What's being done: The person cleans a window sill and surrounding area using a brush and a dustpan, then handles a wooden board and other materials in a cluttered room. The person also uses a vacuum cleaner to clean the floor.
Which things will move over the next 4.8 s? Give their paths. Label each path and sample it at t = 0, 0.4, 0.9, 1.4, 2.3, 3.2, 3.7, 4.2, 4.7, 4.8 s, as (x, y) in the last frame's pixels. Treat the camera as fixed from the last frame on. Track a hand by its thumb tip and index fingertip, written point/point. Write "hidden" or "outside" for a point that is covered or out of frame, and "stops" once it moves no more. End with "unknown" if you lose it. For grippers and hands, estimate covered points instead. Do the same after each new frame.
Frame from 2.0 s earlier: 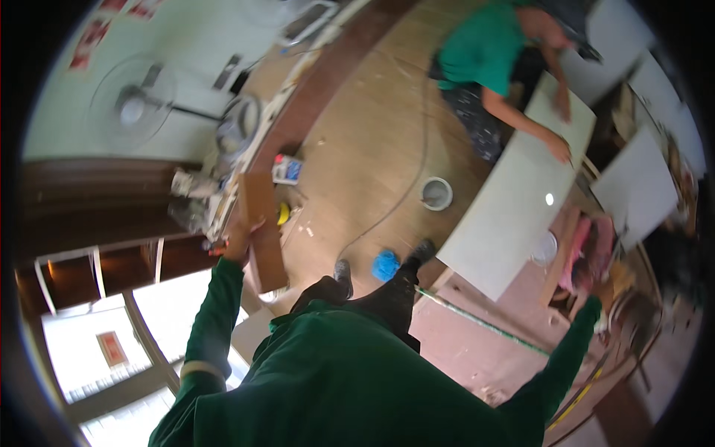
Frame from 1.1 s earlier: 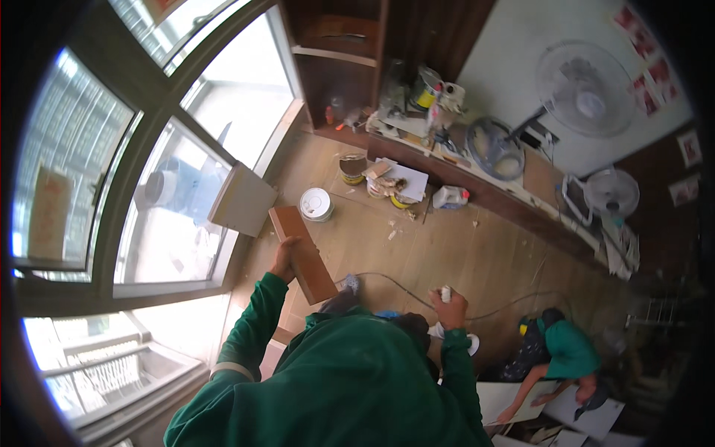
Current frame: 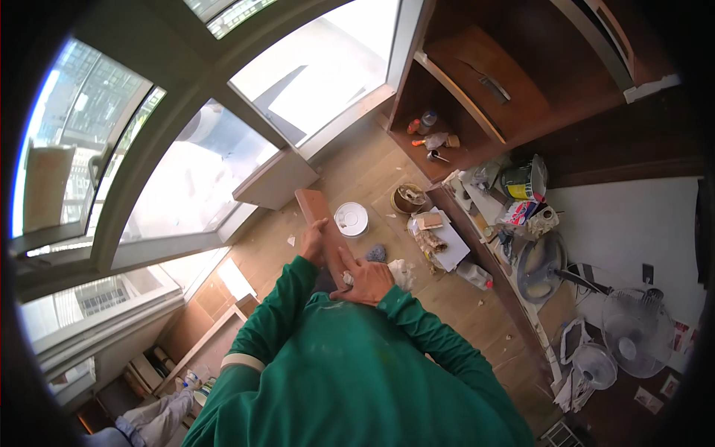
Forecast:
reddish-brown wooden board: (327, 237) (387, 220) (340, 338) (293, 320) (377, 300) (340, 145) hidden hidden hidden hidden
white work glove: (349, 278) hidden hidden hidden (347, 334) (310, 189) (318, 205) (319, 195) stops
left hand: (323, 218)/(330, 222) (322, 187)/(327, 193) (408, 201)/(404, 201) (407, 212)/(400, 210) (298, 188)/(296, 190) (337, 151)/(331, 152) (390, 107)/(387, 105) (390, 106)/(387, 101) (389, 100)/(386, 95) (390, 99)/(387, 94)
right hand: (335, 295)/(344, 250) (382, 249)/(388, 238) (332, 329)/(330, 332) (296, 319)/(290, 318) (367, 306)/(365, 314) (305, 187)/(313, 186) (302, 177)/(313, 173) (303, 167)/(316, 163) stops

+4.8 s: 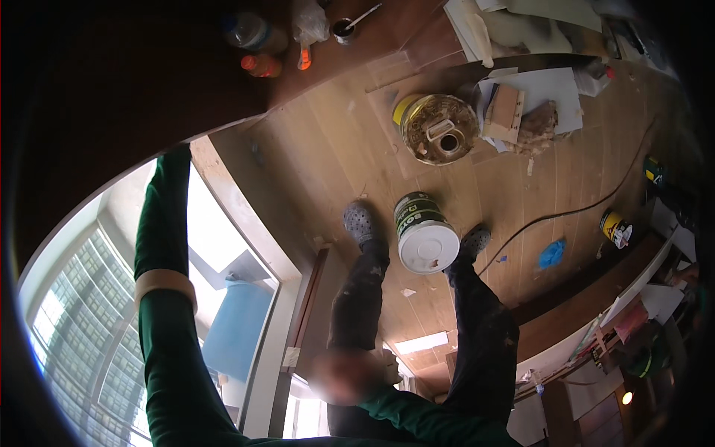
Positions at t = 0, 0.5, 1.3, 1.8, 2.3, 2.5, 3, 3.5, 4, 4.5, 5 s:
reddish-brown wooden board: hidden (284, 207) (373, 190) (374, 179) (374, 180) (373, 183) (415, 359) (452, 411) (389, 445) outside outside
white work glove: (385, 364) (358, 340) (397, 217) (396, 220) (395, 217) (400, 236) (482, 394) (552, 416) (558, 376) (547, 420) (562, 425)
small pale wood offcut: hidden hidden hidden hidden (258, 162) (289, 184) (402, 353) (440, 413) (379, 445) outside outside
left hand: (199, 120)/(191, 122) (280, 218)/(277, 217) (244, 130)/(238, 119) (238, 125)/(234, 119) (260, 150)/(247, 153) (295, 194)/(293, 186) (415, 362)/(423, 344) (437, 420)/(455, 404) outside/(397, 436) outside/(398, 443) outside
right hand: (328, 382)/(322, 361) (330, 288)/(334, 279) (383, 222)/(382, 200) (382, 226)/(387, 200) (381, 220)/(385, 197) (379, 215)/(380, 207) (435, 391)/(439, 376) (518, 427)/(522, 395) (551, 369)/(548, 365) (540, 417)/(539, 411) outside

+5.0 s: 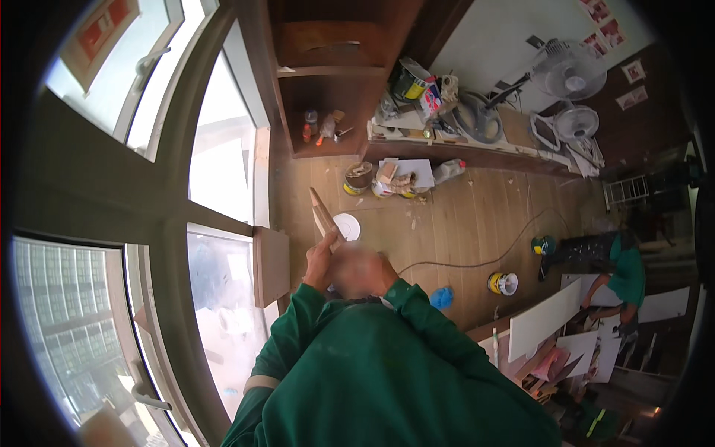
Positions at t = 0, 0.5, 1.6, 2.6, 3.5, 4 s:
reddish-brown wooden board: (327, 220) (439, 245) (507, 175) (583, 164) (615, 180) (620, 189)
white work glove: (438, 280) (451, 271) (534, 270) (561, 263) hidden hidden
small pale wood offcut: (320, 221) (379, 238) (510, 165) (585, 158) (617, 178) (622, 187)
left hand: (333, 231)/(342, 235) (388, 229)/(385, 241) (513, 169)/(508, 176) (585, 157)/(580, 159) (617, 179)/(613, 179) (623, 188)/(620, 190)
right hand: (346, 274)/(352, 248) (439, 268)/(442, 271) (541, 250)/(539, 253) (565, 246)/(562, 250) (564, 223)/(560, 225) (592, 225)/(589, 224)

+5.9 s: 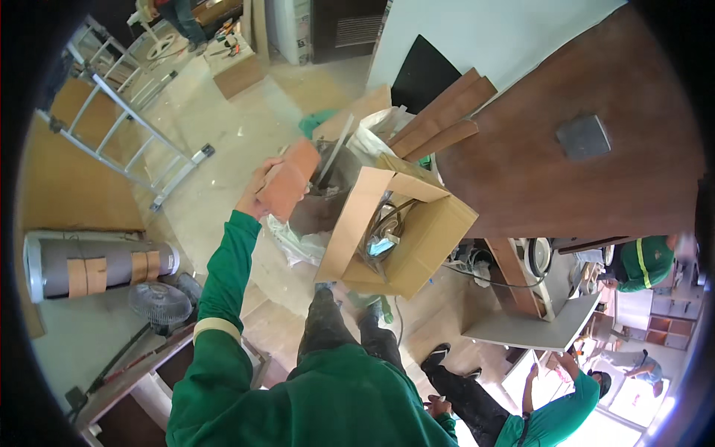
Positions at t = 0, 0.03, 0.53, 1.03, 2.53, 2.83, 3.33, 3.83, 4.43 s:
reddish-brown wooden board: (288, 179) (292, 174) (376, 124) (384, 125) hidden hidden (411, 146) stops
white work glove: hidden hidden hidden hidden (412, 290) (368, 342) (337, 323) (356, 332) (391, 264)
small pale wood offcut: hidden hidden (359, 131) (368, 125) hidden hidden (408, 144) stops
open cardboard box with cables: (393, 229) (393, 229) (393, 229) (393, 229) (394, 221) (326, 185) (331, 205) (325, 215) (297, 256)
red dustpan with dark handle: hidden hidden hidden hidden (394, 252) (394, 252) (394, 252) (394, 252) (389, 238)
left hand: (278, 157)/(299, 165) (282, 154)/(303, 165) (372, 103)/(384, 119) (382, 109)/(380, 129) (315, 177)/(300, 161) (250, 131)/(232, 116) (235, 168)/(224, 151) (227, 200)/(211, 179) (198, 289)/(164, 256)
right hand: (436, 395)/(428, 397) (434, 394)/(426, 396) (397, 413)/(398, 412) (366, 434)/(362, 436) (410, 285)/(408, 284) (384, 297)/(372, 301) (361, 297)/(355, 302) (373, 295)/(369, 307) (408, 232)/(407, 237)

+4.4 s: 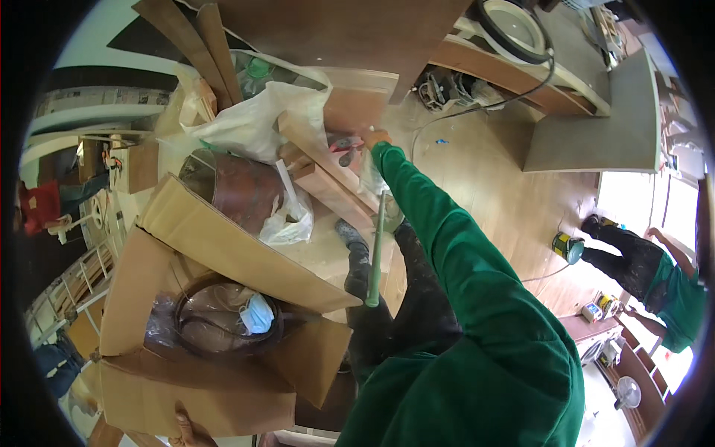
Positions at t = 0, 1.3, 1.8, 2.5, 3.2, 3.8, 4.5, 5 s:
white work glove: (372, 177) (364, 253) (366, 264) (444, 299) (447, 320) (467, 335) (522, 366) (556, 379)
open cardboard box with cables: (223, 313) (228, 311) (212, 303) (166, 216) (184, 132) (164, 171) hidden hidden
red dustpan with dark handle: (349, 151) (357, 153) (388, 144) (439, 210) (464, 264) (489, 286) (562, 334) (587, 363)
left hand: (182, 411)/(160, 404) (187, 389)/(184, 385) (181, 375)/(170, 365) (86, 241)/(91, 229) (120, 181)/(128, 179) (118, 233)/(131, 224) (474, 311)/(463, 315) (585, 349)/(585, 339)
right hand: (354, 132)/(365, 133) (349, 214)/(363, 214) (371, 214)/(377, 220) (469, 260)/(465, 258) (480, 293)/(478, 290) (508, 322)/(502, 315) (548, 361)/(544, 358) (572, 375)/(574, 370)

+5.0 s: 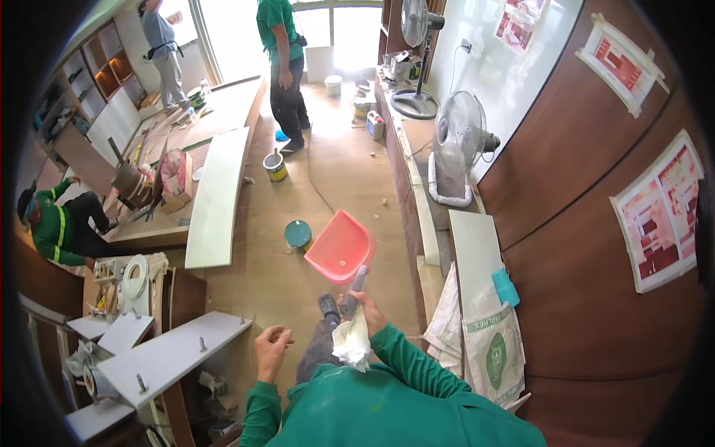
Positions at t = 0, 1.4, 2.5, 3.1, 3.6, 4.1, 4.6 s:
white work glove: (352, 341) (382, 109) (323, 63) (294, 57) (262, 56) (277, 41) (294, 30)
red dustpan with dark handle: (340, 248) (353, 101) (339, 65) (317, 57) (282, 60) (300, 48) (318, 34)
left hand: (289, 331)/(286, 328) (356, 105)/(356, 105) (319, 69)/(321, 71) (293, 52)/(294, 53) (275, 58)/(273, 59) (280, 40)/(279, 41) (297, 29)/(296, 29)
right hand: (353, 290)/(342, 297) (390, 96)/(386, 96) (324, 53)/(325, 54) (326, 65)/(328, 69) (364, 101)/(363, 105) (353, 76)/(353, 79) (355, 62)/(354, 64)

